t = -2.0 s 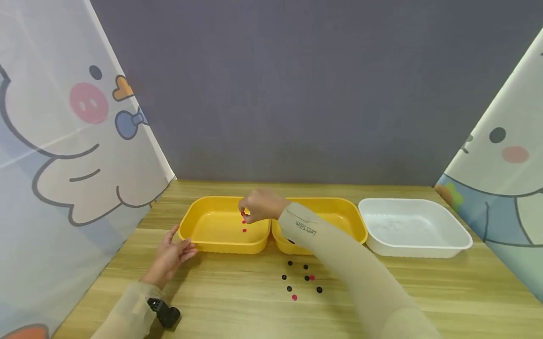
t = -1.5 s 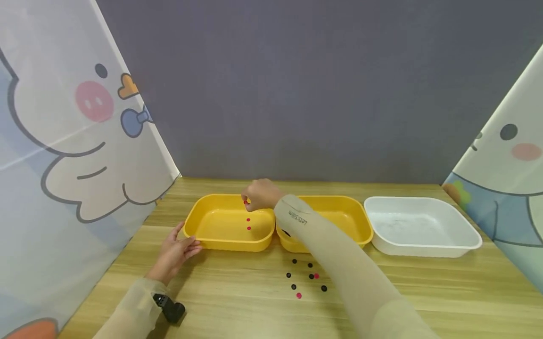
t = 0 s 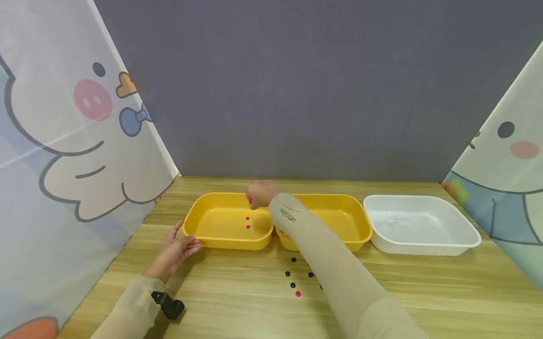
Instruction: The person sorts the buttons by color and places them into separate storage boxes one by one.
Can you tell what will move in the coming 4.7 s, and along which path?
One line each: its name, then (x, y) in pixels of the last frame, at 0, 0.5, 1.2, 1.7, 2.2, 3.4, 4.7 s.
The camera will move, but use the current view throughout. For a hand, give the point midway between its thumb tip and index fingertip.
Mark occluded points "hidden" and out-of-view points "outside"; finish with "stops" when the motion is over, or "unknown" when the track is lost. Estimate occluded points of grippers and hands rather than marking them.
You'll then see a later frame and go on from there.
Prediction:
pink button: (250, 202) (255, 223) stops
right hand: (252, 207) (257, 201) (273, 208) (285, 220) (297, 243) (323, 275) (320, 282)

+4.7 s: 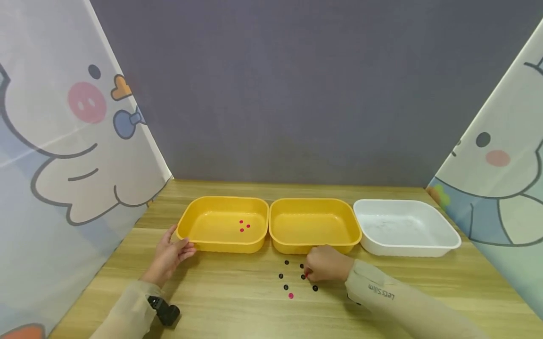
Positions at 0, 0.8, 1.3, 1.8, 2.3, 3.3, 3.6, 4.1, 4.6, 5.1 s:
pink button: (307, 276) (307, 276) (307, 276) (305, 278) (300, 264) (287, 247) (285, 241) (278, 230) (273, 226) (259, 225)
right hand: (312, 283) (312, 282) (313, 281) (308, 286) (302, 273) (289, 254) (286, 248) (279, 236) (274, 233) (260, 231)

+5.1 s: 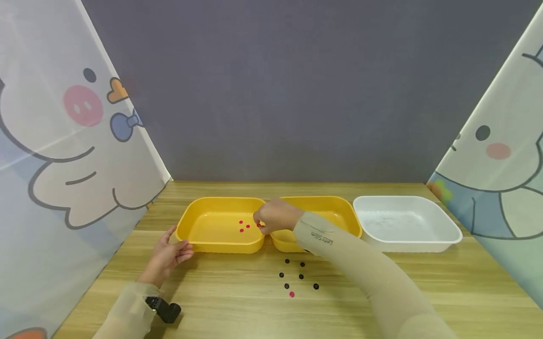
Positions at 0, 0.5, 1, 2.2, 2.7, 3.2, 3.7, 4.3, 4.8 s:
pink button: (258, 225) (252, 219) (245, 212) (232, 227) stops
right hand: (260, 231) (254, 225) (247, 218) (233, 207) (233, 224) (247, 238) (270, 258) (288, 286) (283, 301)

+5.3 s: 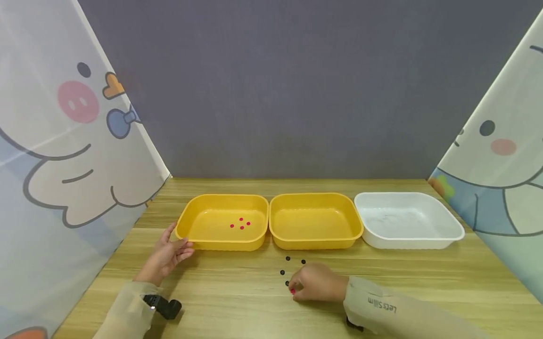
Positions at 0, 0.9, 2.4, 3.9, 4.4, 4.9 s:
pink button: (293, 291) (293, 292) (281, 255) (255, 219) (250, 216) (242, 216)
right hand: (292, 304) (296, 306) (281, 262) (254, 225) (248, 221) (240, 221)

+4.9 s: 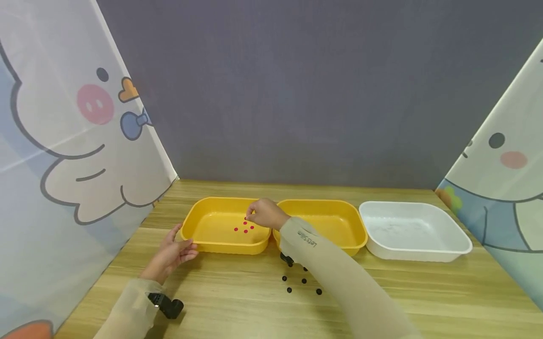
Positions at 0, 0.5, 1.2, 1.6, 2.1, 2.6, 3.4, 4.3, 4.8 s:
pink button: (246, 218) (243, 215) (241, 213) (238, 235) stops
right hand: (244, 224) (241, 220) (239, 215) (243, 213) (251, 223) (271, 232) (319, 245) (325, 279) (322, 295)

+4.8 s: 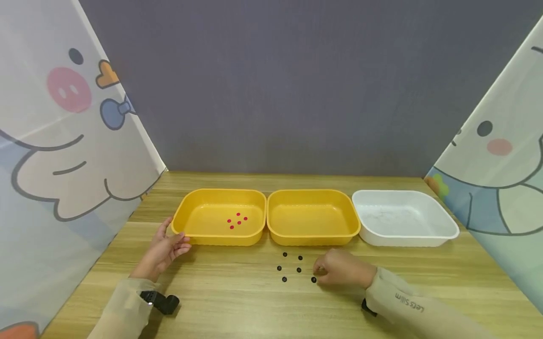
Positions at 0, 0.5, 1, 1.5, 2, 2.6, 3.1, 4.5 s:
black button: (314, 280) (314, 280) (313, 278) (314, 279) (314, 260) (315, 247) (313, 235) (311, 202)
right hand: (318, 285) (316, 287) (316, 288) (319, 288) (317, 267) (317, 253) (315, 240) (311, 207)

